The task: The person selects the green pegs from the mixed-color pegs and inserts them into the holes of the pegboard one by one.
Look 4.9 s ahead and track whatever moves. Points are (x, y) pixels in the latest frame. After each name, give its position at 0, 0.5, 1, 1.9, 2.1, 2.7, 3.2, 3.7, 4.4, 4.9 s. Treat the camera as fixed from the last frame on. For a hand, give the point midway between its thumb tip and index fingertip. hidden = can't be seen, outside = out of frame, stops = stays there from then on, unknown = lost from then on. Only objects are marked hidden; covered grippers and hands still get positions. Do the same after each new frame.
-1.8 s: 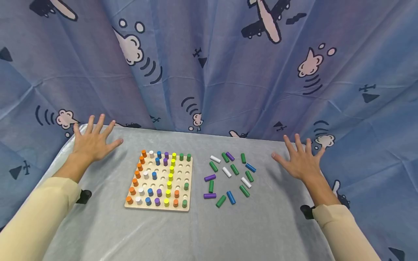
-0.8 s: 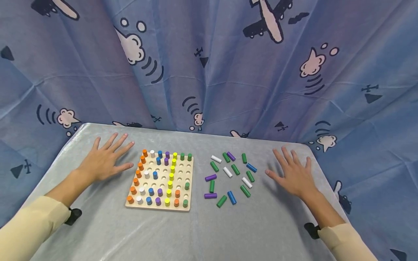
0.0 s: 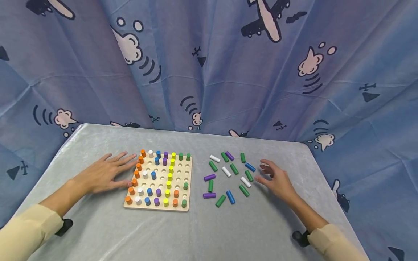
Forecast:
green cylindrical peg: (249, 175) (249, 175) (249, 175) (249, 174) (250, 174) (251, 172) (249, 169) (239, 162) (207, 155) (190, 159)
right hand: (264, 169) (259, 174) (259, 176) (259, 175) (259, 175) (261, 169) (257, 165) (246, 156) (215, 149) (198, 153)

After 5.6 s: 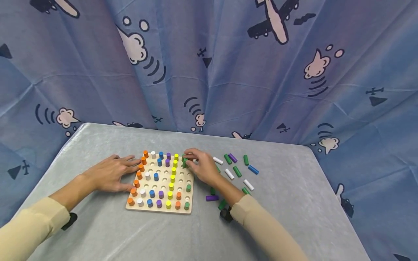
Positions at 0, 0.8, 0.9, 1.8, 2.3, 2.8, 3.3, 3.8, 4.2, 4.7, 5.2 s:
green cylindrical peg: (246, 159) (246, 159) (246, 159) (246, 159) (246, 159) (246, 159) (246, 159) (247, 159) (245, 158) (242, 156) (224, 159)
right hand: (192, 157) (190, 159) (189, 159) (195, 154) (235, 144) (255, 154) (254, 161) (255, 160) (256, 156) (249, 152) (231, 153)

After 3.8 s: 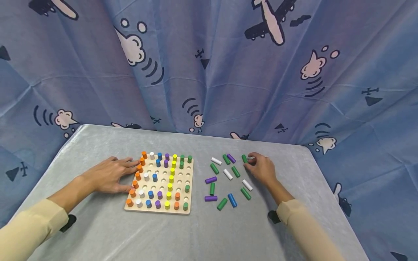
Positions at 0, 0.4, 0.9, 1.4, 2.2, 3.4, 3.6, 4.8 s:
green cylindrical peg: (245, 159) (243, 158) (240, 156) (222, 159) (198, 161) (188, 165) stops
right hand: (253, 160) (254, 156) (247, 152) (229, 153) (205, 156) (194, 162) (195, 162) (240, 161)

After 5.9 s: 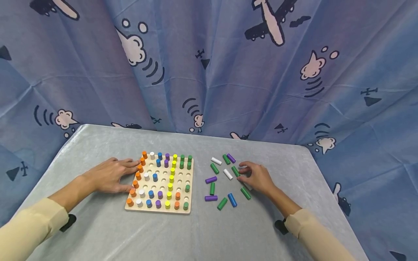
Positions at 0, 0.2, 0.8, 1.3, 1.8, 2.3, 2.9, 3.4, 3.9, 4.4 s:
green cylindrical peg: (236, 171) (236, 171) (236, 169) (236, 166) (232, 165) (213, 164) (190, 166) (182, 169) stops
right hand: (245, 172) (245, 171) (245, 168) (244, 162) (238, 161) (221, 159) (198, 160) (189, 163) (187, 166) (198, 161)

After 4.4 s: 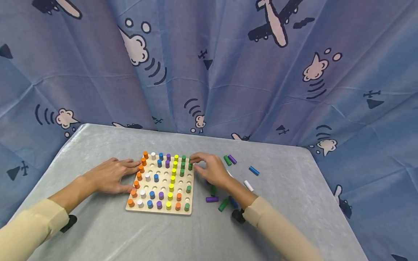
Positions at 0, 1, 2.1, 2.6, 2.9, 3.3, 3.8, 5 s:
green cylindrical peg: (227, 160) (227, 160) (228, 160) (232, 163) (230, 162) (229, 162) (216, 160) (190, 173)
right hand: (199, 162) (237, 161) (238, 160) (240, 160) (237, 159) (235, 158) (224, 157) (196, 168)

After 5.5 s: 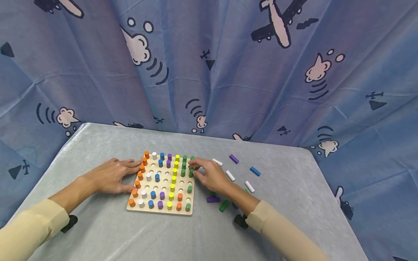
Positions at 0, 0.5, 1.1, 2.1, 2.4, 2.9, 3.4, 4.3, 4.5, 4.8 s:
green cylindrical peg: (248, 196) (248, 196) (248, 196) (248, 196) (247, 195) (247, 195) (246, 192) (237, 187) (229, 183) (216, 179)
right hand: (197, 168) (198, 168) (225, 168) (257, 193) (257, 195) (257, 195) (256, 189) (243, 182) (237, 178) (223, 174)

